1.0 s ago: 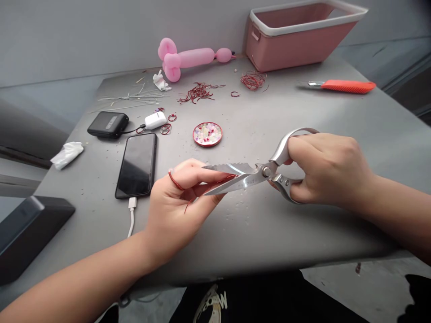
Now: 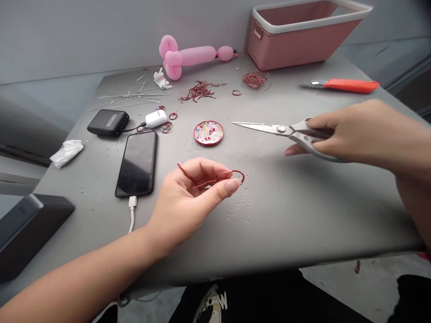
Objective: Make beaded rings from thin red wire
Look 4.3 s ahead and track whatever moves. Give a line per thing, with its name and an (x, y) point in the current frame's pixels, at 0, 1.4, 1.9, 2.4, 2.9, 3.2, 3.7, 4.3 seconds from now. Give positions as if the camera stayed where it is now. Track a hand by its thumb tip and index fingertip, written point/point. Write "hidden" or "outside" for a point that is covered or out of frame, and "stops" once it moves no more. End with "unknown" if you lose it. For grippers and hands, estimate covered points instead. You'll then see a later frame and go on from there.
silver scissors: (291, 132) (307, 138) stops
beaded red wire ring with loose tail: (236, 177) (240, 180) (240, 179) (245, 183) (257, 202) (256, 202) (253, 208) (251, 204)
left hand: (242, 181)/(228, 177) (247, 185)/(229, 173) (245, 183)/(229, 169) (244, 191)/(246, 186) (246, 206)/(250, 209) (247, 202)/(250, 206) (243, 210)/(246, 217) (238, 201)/(244, 209)
right hand: (288, 151)/(304, 147) (252, 179)/(254, 185) (254, 180)/(252, 187) (256, 189)/(261, 202) (261, 220)/(257, 204) (256, 211)/(259, 207) (255, 203)/(268, 213) (252, 206)/(251, 206)

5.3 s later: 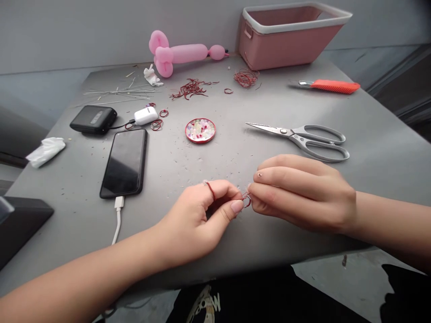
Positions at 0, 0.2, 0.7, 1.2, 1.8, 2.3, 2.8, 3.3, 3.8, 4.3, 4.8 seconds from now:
beaded red wire ring with loose tail: (246, 200) (247, 202) (248, 202) (251, 212) (245, 217) (242, 211) (252, 208) (251, 208) (246, 213) (247, 208) (248, 208)
left hand: (243, 203)/(239, 216) (246, 208)/(244, 223) (247, 207)/(244, 221) (238, 208)/(243, 217) (231, 208)/(232, 216) (232, 206)/(235, 216) (240, 204)/(250, 218) (228, 210)/(247, 223) (242, 217)/(243, 235) (240, 213)/(240, 222) (249, 213)/(242, 210)
right hand: (248, 201)/(259, 204) (248, 199)/(258, 206) (251, 185)/(257, 196) (254, 198)/(260, 206) (250, 203)/(283, 221) (256, 201)/(293, 219) (285, 188)/(314, 222) (283, 194)/(319, 224) (268, 218)/(302, 246) (275, 218)/(322, 248) (282, 214)/(321, 245)

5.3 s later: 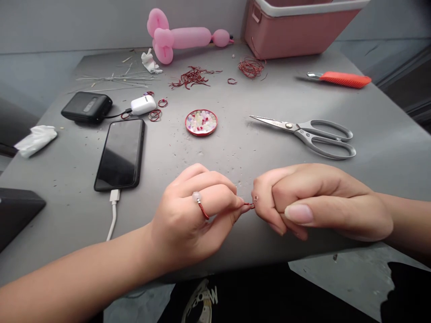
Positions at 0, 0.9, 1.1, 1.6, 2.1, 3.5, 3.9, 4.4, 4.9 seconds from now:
beaded red wire ring with loose tail: (248, 206) (249, 210) (259, 218) (252, 199) (252, 201) (249, 202) (249, 194) (244, 193) (243, 188)
left hand: (244, 202)/(239, 218) (243, 212)/(247, 220) (252, 217)/(257, 224) (247, 202)/(243, 213) (244, 201)/(248, 210) (238, 197)/(244, 213) (238, 192)/(245, 205) (235, 189)/(237, 204) (233, 188)/(237, 201)
right hand: (278, 217)/(318, 247) (273, 211)/(288, 237) (291, 194)/(287, 224) (254, 201)/(260, 209) (254, 199)/(258, 206) (254, 205)/(268, 221) (255, 199)/(265, 213) (250, 191)/(255, 207) (249, 185)/(255, 201)

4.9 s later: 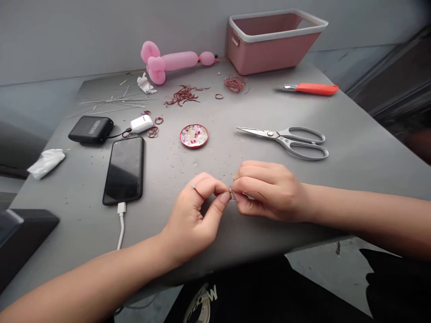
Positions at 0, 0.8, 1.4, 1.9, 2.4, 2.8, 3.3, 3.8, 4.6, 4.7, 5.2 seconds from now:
beaded red wire ring with loose tail: (232, 193) (236, 196) (236, 200) (238, 203) (239, 202) (231, 184) (232, 190) (228, 179) (234, 188) (232, 191) (239, 186)
left hand: (224, 194)/(228, 204) (231, 198)/(230, 204) (232, 200)/(232, 211) (238, 208)/(239, 218) (237, 209)/(235, 221) (230, 190)/(230, 201) (230, 191)/(225, 205) (219, 184)/(224, 175) (231, 196)/(232, 195) (232, 197)/(231, 199) (237, 189)/(230, 197)
right hand: (236, 190)/(241, 203) (236, 188)/(239, 196) (236, 194)/(241, 204) (233, 209)/(237, 210) (250, 207)/(249, 219) (246, 164)/(234, 161) (233, 186)/(242, 197) (229, 172)/(234, 180) (232, 177)/(233, 182) (233, 180)/(235, 186) (241, 183)/(241, 189)

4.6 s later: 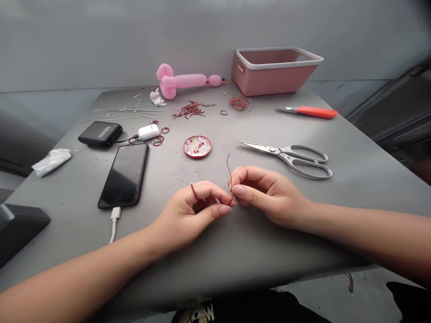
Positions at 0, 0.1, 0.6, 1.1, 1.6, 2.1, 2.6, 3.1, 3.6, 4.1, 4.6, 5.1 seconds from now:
beaded red wire ring with loose tail: (232, 200) (231, 204) (237, 199) (237, 201) (239, 194) (238, 203) (235, 201) (236, 205) (241, 221) (244, 225) (245, 229) (246, 229)
left hand: (230, 209)/(230, 208) (230, 210)/(229, 212) (236, 202)/(228, 210) (238, 198)/(235, 210) (238, 197)/(235, 193) (238, 204)/(230, 208) (233, 197)/(227, 205) (230, 203)/(231, 211) (231, 213)/(242, 222) (228, 216)/(242, 229) (226, 216)/(244, 235) (227, 220)/(245, 234)
right hand: (231, 188)/(232, 194) (232, 192)/(234, 198) (240, 195)/(240, 202) (237, 195)/(240, 201) (237, 186)/(242, 193) (234, 194)/(241, 204) (232, 197)/(237, 204) (237, 206)/(240, 209) (241, 222)/(250, 224) (250, 221)/(255, 232) (250, 222)/(257, 234) (255, 224)/(257, 238)

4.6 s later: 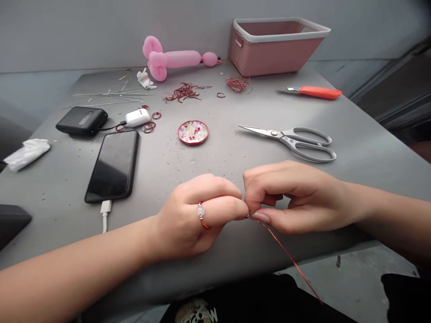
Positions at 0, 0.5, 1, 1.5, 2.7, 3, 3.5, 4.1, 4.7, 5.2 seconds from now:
beaded red wire ring with loose tail: (250, 217) (251, 217) (249, 214) (243, 207) (238, 197) (238, 190) (236, 184) (242, 202) (239, 187) (237, 183)
left hand: (228, 204)/(249, 224) (229, 208)/(251, 222) (229, 206)/(252, 221) (225, 199)/(242, 208) (226, 194)/(231, 204) (228, 188)/(232, 199) (233, 184)/(228, 192) (229, 198)/(232, 209) (238, 188)/(239, 195) (242, 188)/(231, 192)
right hand: (255, 209)/(264, 222) (260, 211)/(263, 226) (258, 205)/(264, 221) (255, 200)/(249, 211) (239, 200)/(246, 204) (238, 193)/(247, 201) (240, 187)/(238, 191) (230, 195)/(248, 205) (237, 186)/(239, 189) (242, 188)/(239, 191)

